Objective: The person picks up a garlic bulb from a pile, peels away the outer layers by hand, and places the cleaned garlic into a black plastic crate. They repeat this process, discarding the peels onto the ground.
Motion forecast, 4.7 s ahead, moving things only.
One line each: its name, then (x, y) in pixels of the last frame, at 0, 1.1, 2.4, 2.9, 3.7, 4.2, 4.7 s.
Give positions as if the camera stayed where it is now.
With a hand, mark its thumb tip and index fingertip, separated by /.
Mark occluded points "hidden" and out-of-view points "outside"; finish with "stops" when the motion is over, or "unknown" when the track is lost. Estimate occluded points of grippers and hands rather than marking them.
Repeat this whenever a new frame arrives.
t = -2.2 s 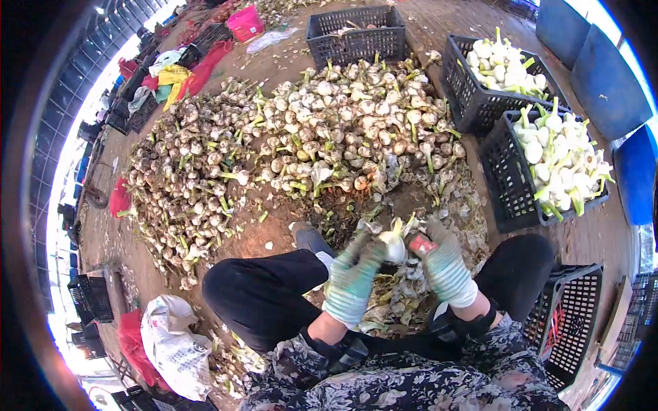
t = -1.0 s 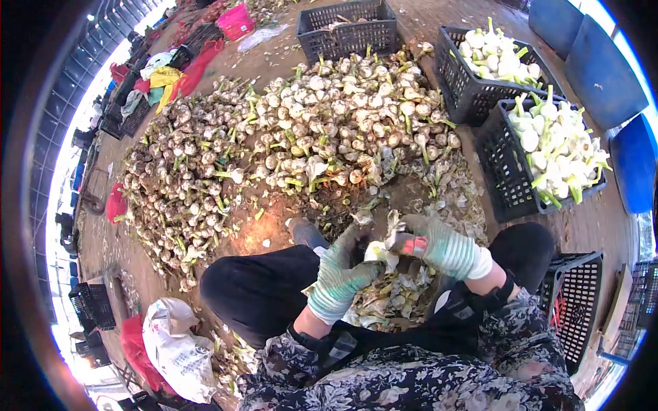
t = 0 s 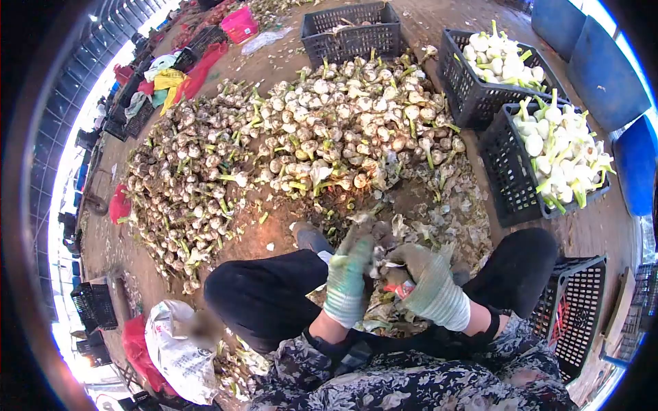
white garlic bulb: (378, 261) (366, 245) (425, 224) hidden hidden hidden hidden
garlic bulb with green stem: hidden hidden hidden hidden hidden (401, 173) (395, 204)
left hand: (375, 251)/(376, 230) (345, 218)/(367, 225) (392, 227)/(390, 208) (370, 223)/(373, 219) (376, 223)/(378, 220) (373, 226)/(376, 222) (354, 204)/(384, 198)
right hand: (397, 264)/(399, 253) (376, 257)/(382, 240) (434, 227)/(428, 209) (533, 125)/(546, 109) (433, 192)/(431, 182) (400, 182)/(401, 177) (410, 181)/(392, 184)

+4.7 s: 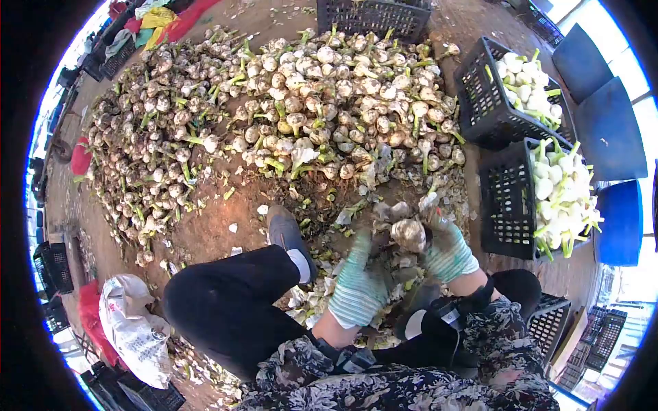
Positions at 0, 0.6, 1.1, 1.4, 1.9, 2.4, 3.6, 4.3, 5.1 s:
garlic bulb with green stem: (408, 234) (406, 270) (404, 273) (400, 273) (416, 269) (403, 276) (416, 283) (409, 282) (415, 274)
left hand: (363, 229)/(396, 225) (414, 291)/(398, 253) (413, 294)/(395, 255) (387, 273)/(395, 253) (407, 282)/(406, 248) (411, 307)/(415, 266) (411, 307)/(414, 261) (418, 306)/(411, 253) (421, 299)/(402, 240)
right hand: (434, 214)/(407, 207) (439, 276)/(434, 252) (433, 277)/(427, 247) (429, 281)/(430, 255) (447, 277)/(442, 253) (426, 265)/(425, 255) (447, 269)/(445, 245) (434, 280)/(434, 257) (442, 270)/(431, 252)

